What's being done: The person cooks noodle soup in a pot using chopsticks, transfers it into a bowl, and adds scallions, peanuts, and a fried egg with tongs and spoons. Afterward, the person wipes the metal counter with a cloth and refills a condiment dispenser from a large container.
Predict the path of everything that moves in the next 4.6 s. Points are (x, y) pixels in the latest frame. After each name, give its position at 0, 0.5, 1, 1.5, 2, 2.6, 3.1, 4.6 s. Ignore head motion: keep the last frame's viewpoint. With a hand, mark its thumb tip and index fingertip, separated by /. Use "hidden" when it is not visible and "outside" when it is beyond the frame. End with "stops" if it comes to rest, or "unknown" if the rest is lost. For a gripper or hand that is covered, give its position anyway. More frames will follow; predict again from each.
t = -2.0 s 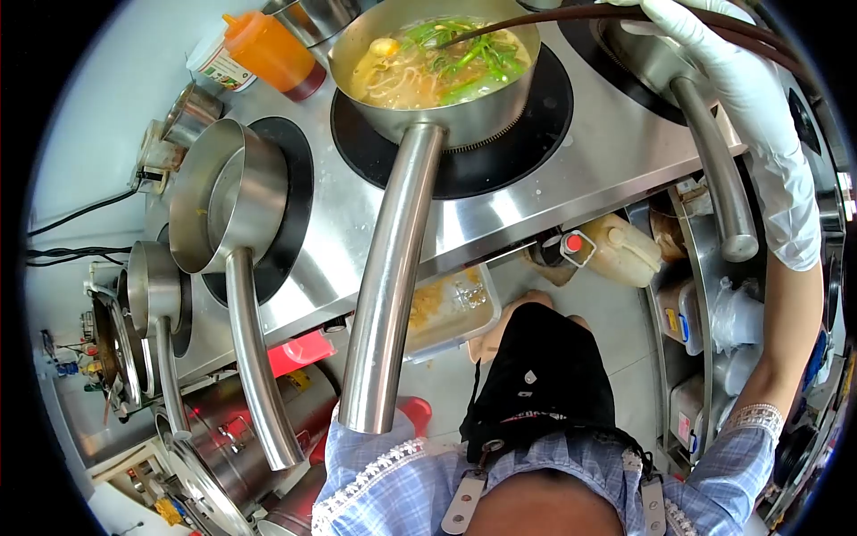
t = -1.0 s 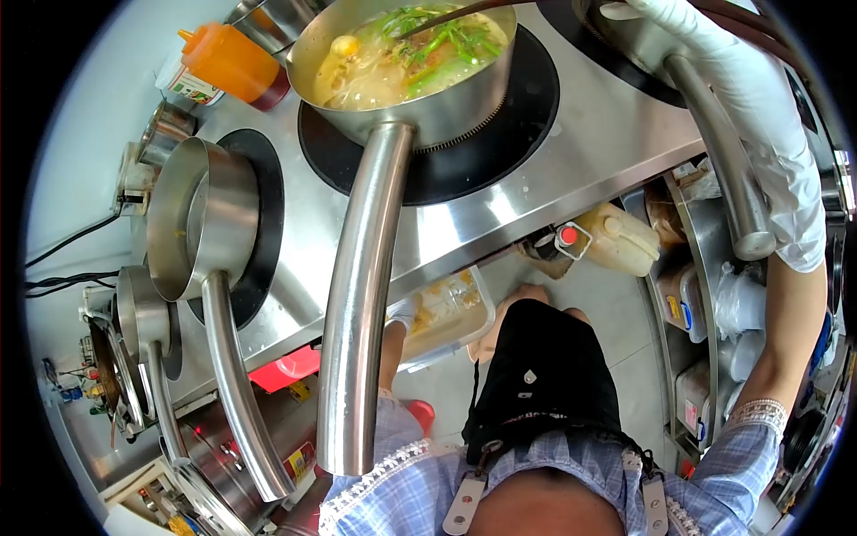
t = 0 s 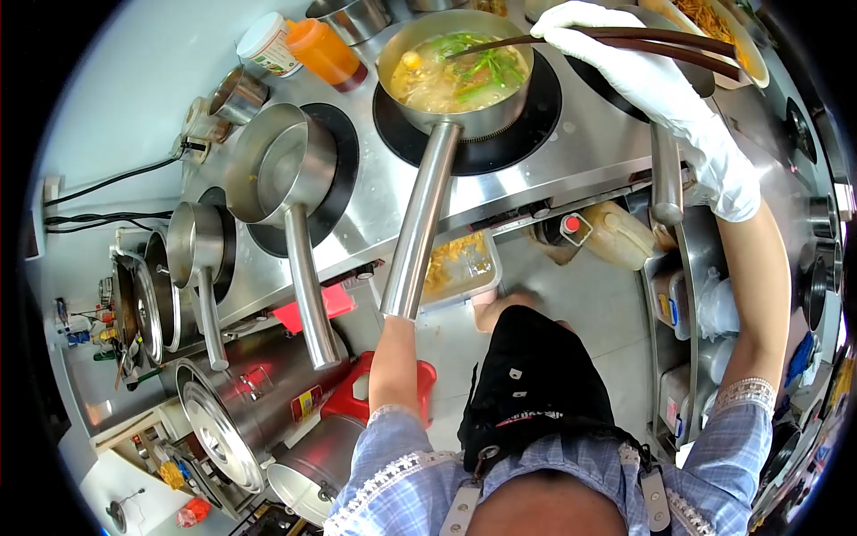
pair of long dark wooden chopsticks: (600, 38) (584, 22) (577, 33) (589, 30) (697, 34) (596, 82) (505, 32) outside
handful of yellow fried tofu skin: hidden (438, 271) (440, 282) (518, 256) (444, 73) (460, 62) (460, 62) (449, 63)
left hand: (429, 252)/(428, 245) (412, 267)/(419, 260) (426, 276)/(432, 268) (499, 250)/(514, 231) (418, 30)/(416, 21) (201, 82)/(235, 68) (141, 207)/(159, 190) (186, 287)/(216, 267)
right hand: (573, 39)/(555, 39) (548, 26)/(541, 22) (545, 36)/(536, 31) (568, 30)/(550, 22) (693, 30)/(677, 20) (580, 76)/(570, 67) (485, 27)/(485, 29) outside

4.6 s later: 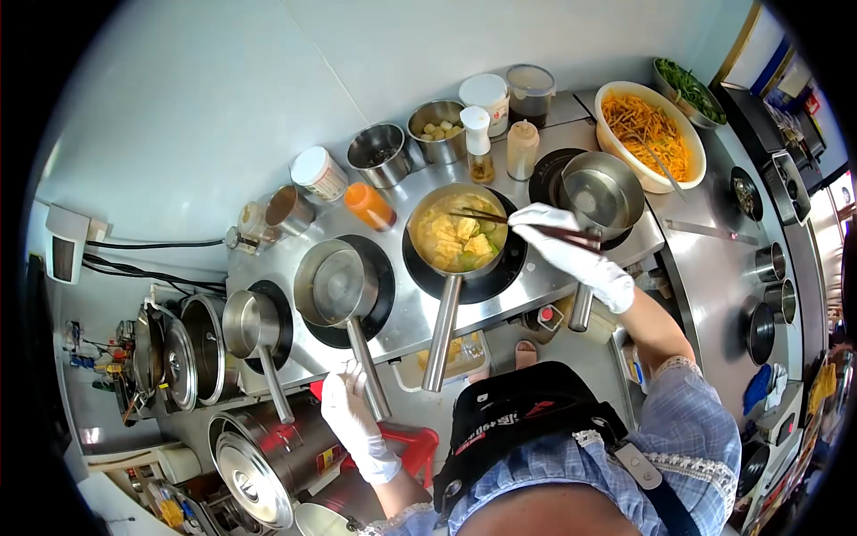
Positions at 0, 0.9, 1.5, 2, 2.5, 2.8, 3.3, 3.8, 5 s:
pair of long dark wooden chopsticks: (526, 225) (518, 250) (521, 253) (550, 223) (571, 223) (576, 219) (563, 218) (519, 239) (594, 252)
handful of yellow fried tofu skin: (455, 239) (446, 223) (456, 220) (456, 218) (461, 225) (461, 224) (461, 231) (455, 225) (462, 225)
left hand: (333, 377)/(340, 366) (347, 364)/(356, 352) (364, 360)/(370, 348) (380, 370)/(388, 360) (405, 388)/(412, 377) (414, 400)/(419, 386) (420, 407)/(426, 394) (424, 404)/(428, 392) (481, 342)/(485, 345)
right hand: (522, 231)/(517, 226) (506, 253)/(499, 249) (514, 258)/(507, 252) (534, 223)/(531, 222) (555, 230)/(550, 226) (561, 222)/(557, 219) (551, 220)/(546, 215) (514, 246)/(508, 242) (611, 241)/(603, 240)

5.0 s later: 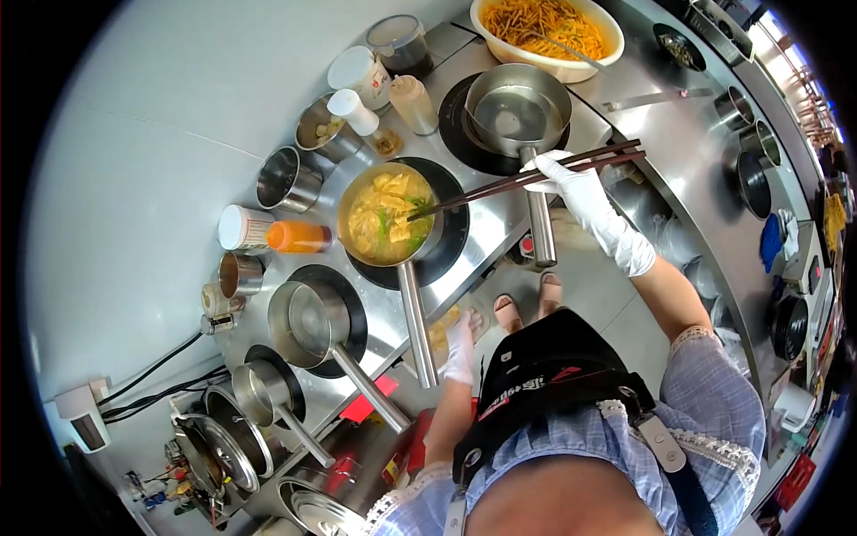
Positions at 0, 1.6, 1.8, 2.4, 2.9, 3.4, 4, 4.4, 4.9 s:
pair of long dark wooden chopsticks: (526, 178) (707, 204) (711, 214) (701, 170) (613, 133) (419, 201) (391, 151) (439, 213) (485, 229)
handful of yellow fried tofu skin: (390, 208) (390, 208) (390, 208) (390, 208) (390, 208) (390, 208) (390, 208) (384, 203) (378, 186)
left hand: (466, 309)/(472, 309) (537, 311)/(533, 308) (511, 315)/(509, 319) (470, 285)/(472, 295) (470, 284)/(474, 298) (431, 356)/(443, 353) (419, 318)/(428, 321) (435, 321)/(432, 315) (429, 351)/(423, 343)
right hand: (540, 157)/(532, 160) (737, 204)/(736, 203) (732, 214)/(726, 207) (737, 165)/(720, 160) (708, 153)/(691, 137) (416, 213)/(407, 211) (386, 151)/(393, 154) (429, 225)/(420, 220) (478, 229)/(470, 224)

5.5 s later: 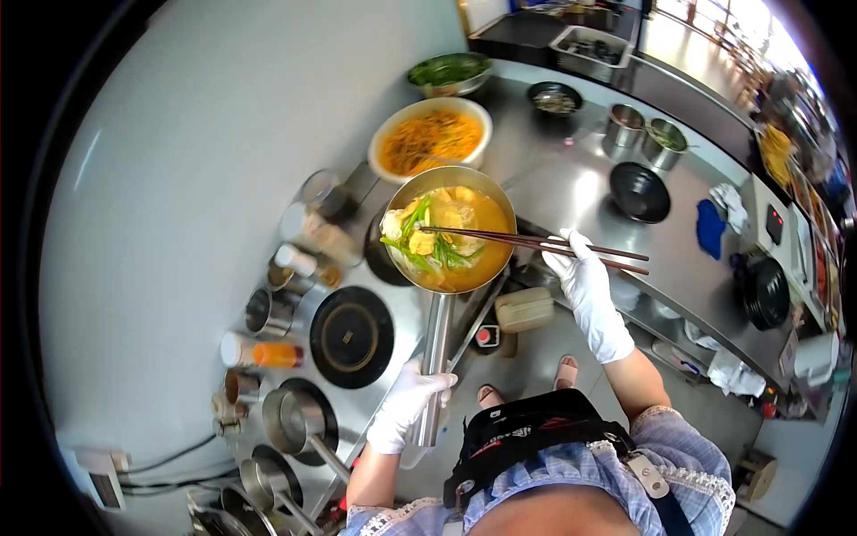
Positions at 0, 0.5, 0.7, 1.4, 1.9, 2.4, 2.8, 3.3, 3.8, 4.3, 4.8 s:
long-handled steel saucepan: (449, 230) (612, 179) (637, 178) (643, 162) (637, 162) (614, 160) (608, 154) (610, 154) (608, 151) (609, 150) (606, 145)
pair of long dark wooden chopsticks: (536, 243) (726, 210) (756, 213) (739, 190) (697, 180) (709, 186) (721, 194) (739, 210) (721, 216) (732, 168) (697, 150)
handful of yellow fried tofu skin: (449, 218) (615, 198) (643, 169) (647, 151) (625, 161) (604, 171) (604, 155) (607, 152) (614, 156) (619, 155) (613, 143)
left hand: (454, 378)/(450, 371) (625, 281)/(616, 277) (652, 266)/(645, 263) (652, 226)/(645, 229) (628, 217)/(621, 216) (604, 211)/(597, 207) (598, 205)/(591, 199) (596, 202)/(589, 195) (597, 200)/(587, 193) (592, 191)/(581, 182) (589, 181)/(584, 177)
right hand: (575, 234)/(563, 231) (739, 209)/(731, 203) (746, 209)/(742, 202) (733, 190)/(732, 185) (718, 185)/(712, 182) (732, 193)/(725, 189) (744, 202)/(737, 197) (738, 205)/(735, 203) (710, 212)/(712, 202) (719, 158)/(717, 160) (691, 148)/(688, 141)

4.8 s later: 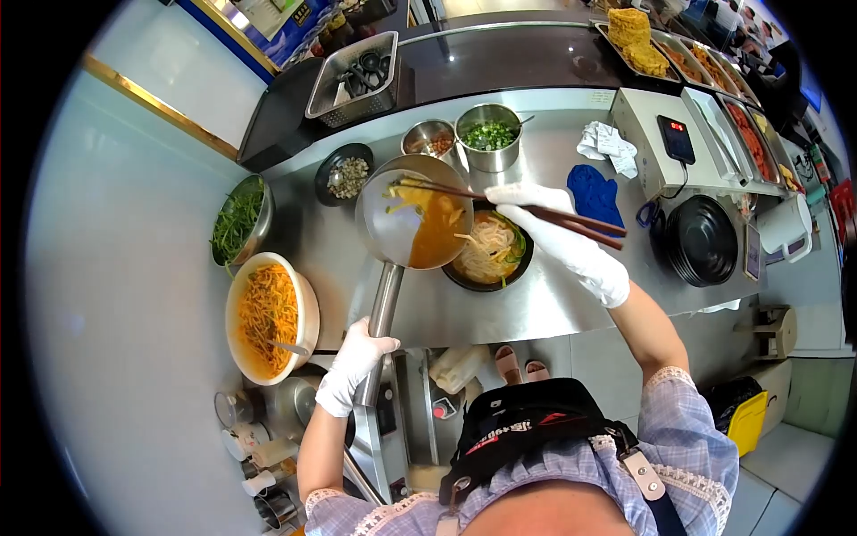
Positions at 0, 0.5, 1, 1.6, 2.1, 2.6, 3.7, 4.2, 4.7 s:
pair of long dark wooden chopsticks: (516, 205) (553, 222) (565, 211) (578, 214) (593, 205) (588, 217) (624, 221) (635, 235) (606, 260)
handful of yellow fried tofu skin: (422, 204) (453, 218) (472, 222) (491, 223) (522, 223) hidden hidden hidden hidden
left hand: (397, 343)/(392, 332) (409, 355)/(402, 346) (431, 353)/(419, 346) (428, 352)/(411, 345) (428, 351)/(410, 342) (429, 349)/(403, 335) (434, 348)/(408, 334) (432, 355)/(411, 343) (438, 358)/(418, 348)
right hand: (505, 211)/(495, 199) (531, 228)/(520, 220) (553, 218)/(540, 210) (563, 221)/(551, 214) (579, 213)/(566, 206) (575, 226)/(564, 219) (613, 232)/(602, 222) (627, 243)/(616, 231) (594, 271)/(586, 260)

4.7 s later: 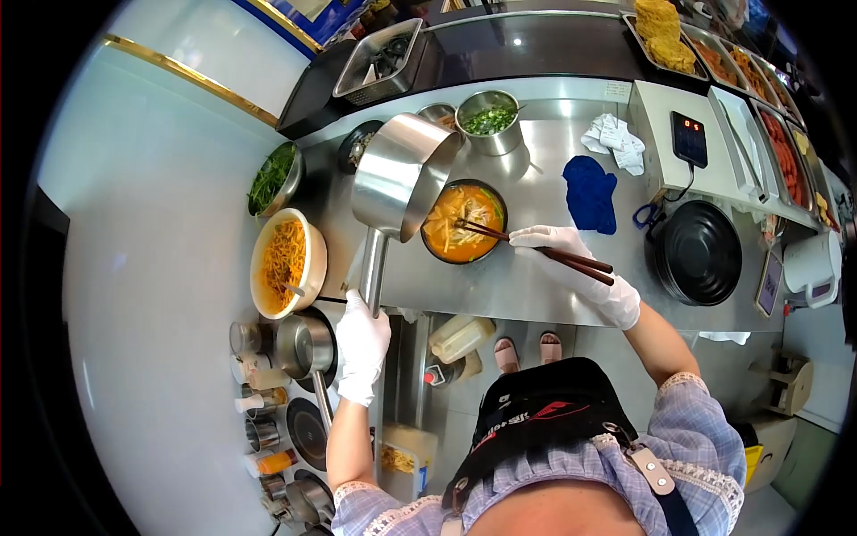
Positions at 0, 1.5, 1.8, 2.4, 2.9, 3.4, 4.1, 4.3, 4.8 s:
long-handled steel saucepan: (406, 178) (305, 439) stops
pair of long dark wooden chopsticks: (536, 247) (278, 457) (294, 446) (288, 445) hidden hidden hidden hidden hidden
steel cup of chopped scallions: (489, 122) (489, 122) (489, 122) (489, 122) (489, 122) (484, 131) (468, 143) (466, 142) (472, 114)
small metal scallion spoon: (516, 110) (516, 110) (516, 110) (516, 110) (504, 109) (499, 130) (488, 141) (471, 175) (502, 116)
left hand: (376, 308)/(360, 296) (333, 484)/(337, 481) (330, 482)/(337, 479) (263, 450)/(260, 449) (440, 153)/(442, 153) (463, 146)/(458, 145) (447, 163)/(442, 161) (446, 162)/(441, 160) (426, 141)/(430, 151)
right hand: (522, 255)/(514, 243) (293, 462)/(281, 461) (310, 450)/(305, 450) (332, 347)/(327, 344) (500, 103)/(501, 104) (500, 122)/(498, 123) (504, 121)/(497, 127) (485, 163)/(481, 165) (503, 98)/(511, 77)

